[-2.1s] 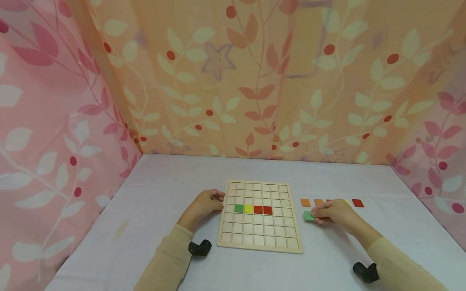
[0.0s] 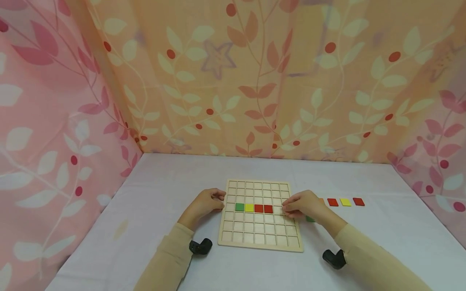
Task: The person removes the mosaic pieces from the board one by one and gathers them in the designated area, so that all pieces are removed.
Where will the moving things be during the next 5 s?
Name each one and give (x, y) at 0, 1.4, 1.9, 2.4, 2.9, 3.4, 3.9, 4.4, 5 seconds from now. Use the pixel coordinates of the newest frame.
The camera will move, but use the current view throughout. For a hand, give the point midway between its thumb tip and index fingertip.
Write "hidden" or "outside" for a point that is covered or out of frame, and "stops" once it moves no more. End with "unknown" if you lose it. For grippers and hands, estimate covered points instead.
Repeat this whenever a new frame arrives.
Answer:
red square tile: (268, 209) (268, 209) (268, 209) (268, 209) (268, 209) (270, 209) (283, 209) (301, 209) (319, 211)
right hand: (282, 209) (270, 209) (271, 208) (270, 208) (269, 207) (271, 206) (285, 206) (304, 207) (321, 210)

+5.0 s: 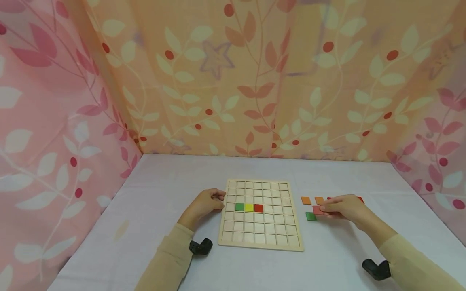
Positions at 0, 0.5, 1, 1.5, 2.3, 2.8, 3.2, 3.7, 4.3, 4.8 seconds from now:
red square tile: (318, 210) (326, 213) (327, 215) stops
right hand: (321, 209) (329, 211) (329, 212) (329, 214) (329, 215) (330, 211) (312, 204) (286, 203) (270, 206) (263, 207)

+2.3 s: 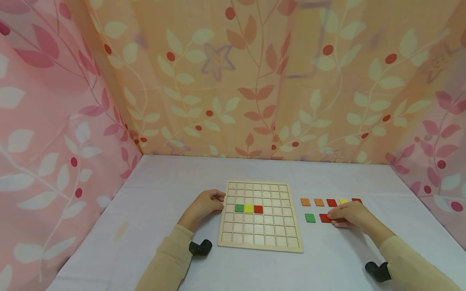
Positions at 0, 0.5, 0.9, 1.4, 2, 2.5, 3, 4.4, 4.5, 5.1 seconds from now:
right hand: (328, 216) (329, 212) (312, 205) (286, 204) (270, 207) (263, 208) (261, 208) (259, 207) (259, 207) (268, 206)

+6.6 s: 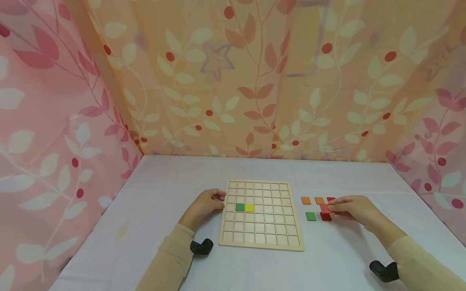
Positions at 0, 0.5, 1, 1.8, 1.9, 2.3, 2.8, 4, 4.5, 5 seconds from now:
red square tile: (325, 209) (337, 213) stops
right hand: (329, 207) (340, 210) (342, 211) (343, 211) (341, 209) (320, 205) (291, 203) (255, 207) (252, 207) (251, 207)

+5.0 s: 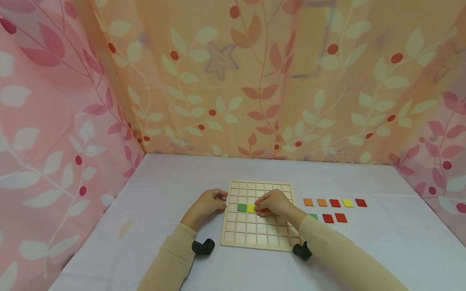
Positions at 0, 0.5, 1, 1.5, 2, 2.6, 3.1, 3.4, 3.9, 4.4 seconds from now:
yellow square tile: (251, 208) (251, 208) (251, 208) (251, 208) (252, 208) (265, 208) (287, 207) (299, 209) (321, 210) (338, 209)
right hand: (254, 208) (254, 208) (253, 208) (253, 207) (253, 206) (267, 206) (288, 206) (301, 206) (325, 208) (342, 208)

